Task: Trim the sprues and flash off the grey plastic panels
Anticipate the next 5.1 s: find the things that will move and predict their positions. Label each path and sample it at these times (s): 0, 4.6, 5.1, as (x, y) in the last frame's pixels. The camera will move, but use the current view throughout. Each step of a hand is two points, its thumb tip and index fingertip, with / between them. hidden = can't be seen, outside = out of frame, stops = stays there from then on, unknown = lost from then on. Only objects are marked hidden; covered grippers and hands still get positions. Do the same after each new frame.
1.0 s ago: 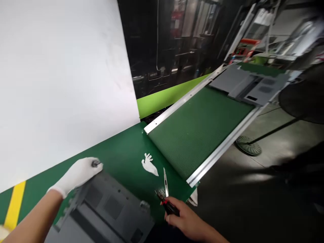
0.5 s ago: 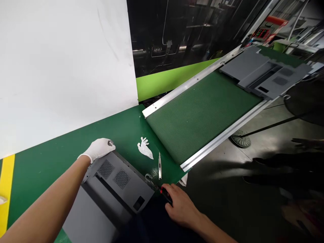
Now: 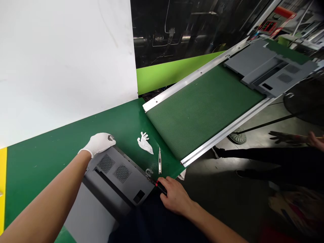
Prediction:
red and black side cutters: (160, 186) (125, 179) (127, 180)
right hand: (164, 194)/(157, 181) (131, 182)/(130, 178) (130, 182)/(132, 180)

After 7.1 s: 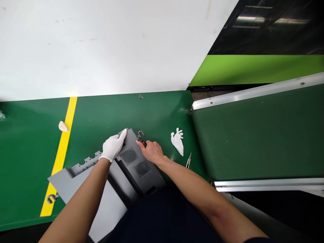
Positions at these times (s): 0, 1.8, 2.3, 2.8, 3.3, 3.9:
grey plastic panel: (112, 186) hidden (108, 160) (103, 178) (96, 204) (96, 203)
red and black side cutters: (142, 142) (169, 162) (169, 163) (153, 152) (128, 156) (126, 156)
right hand: (137, 142)/(145, 147) (166, 159)/(166, 169) (165, 160)/(166, 169) (148, 152)/(154, 158) (122, 160)/(132, 159) (118, 159)/(129, 157)

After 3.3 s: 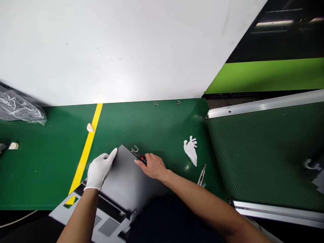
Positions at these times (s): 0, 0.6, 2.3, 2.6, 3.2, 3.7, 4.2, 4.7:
grey plastic panel: (112, 199) (113, 198) (121, 190) (120, 191) stops
red and black side cutters: (142, 159) (140, 158) (169, 175) (163, 174) (162, 174) (161, 176) (160, 176) (158, 173)
left hand: (116, 153)/(107, 165) (118, 150)/(110, 163) (117, 146)/(114, 155) (117, 147)/(115, 155) (116, 146)/(113, 153) stops
right hand: (137, 161)/(145, 162) (133, 160)/(143, 160) (165, 176)/(173, 182) (158, 177)/(168, 177) (156, 178)/(166, 177) (156, 180)/(165, 179) (155, 179)/(164, 177) (152, 178)/(164, 176)

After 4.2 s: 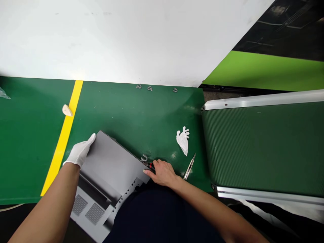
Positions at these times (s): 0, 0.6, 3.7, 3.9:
grey plastic panel: (104, 185) (105, 184) hidden (140, 168)
red and black side cutters: (151, 167) (149, 164) (175, 158) (175, 158)
slim utility knife: (190, 167) (190, 167) (197, 180) (197, 178)
right hand: (145, 170)/(154, 167) (142, 169)/(154, 166) (199, 172)/(188, 171) (198, 169)/(187, 170)

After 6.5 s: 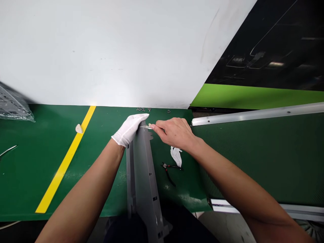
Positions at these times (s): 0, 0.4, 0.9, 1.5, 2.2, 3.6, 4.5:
slim utility knife: (149, 128) (150, 127) (151, 128) (151, 130) (168, 137) (158, 201) (162, 207)
left hand: (149, 116)/(151, 119) (149, 116)/(151, 118) (149, 117)/(152, 118) (148, 116)/(152, 116) (151, 119)/(151, 122) (152, 131)/(141, 137) (153, 132)/(145, 138)
right hand: (153, 125)/(163, 134) (154, 126)/(164, 134) (153, 126)/(164, 134) (154, 129)/(164, 137) (169, 127)/(166, 141) (166, 203)/(176, 212) (171, 209)/(178, 214)

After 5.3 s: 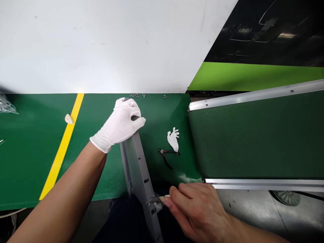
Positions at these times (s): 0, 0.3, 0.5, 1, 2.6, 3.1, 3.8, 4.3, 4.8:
grey plastic panel: (140, 174) (139, 174) (139, 173) (142, 178) (138, 190) (131, 176) (135, 157) (133, 157) (132, 159)
slim utility knife: (160, 199) (163, 205) (167, 185) (180, 163) (176, 156) (161, 146) (147, 107) (142, 104) (141, 105)
left hand: (143, 119)/(135, 126) (143, 119)/(134, 125) (144, 118)/(134, 124) (149, 136)/(147, 142) unknown
right hand: (168, 203)/(175, 207) (173, 203)/(183, 216) (155, 204)/(169, 198) (174, 151)/(177, 162) (161, 168)/(163, 158) (147, 140)/(146, 144) (150, 104)/(160, 118) (145, 101)/(155, 113) (145, 104)/(156, 115)

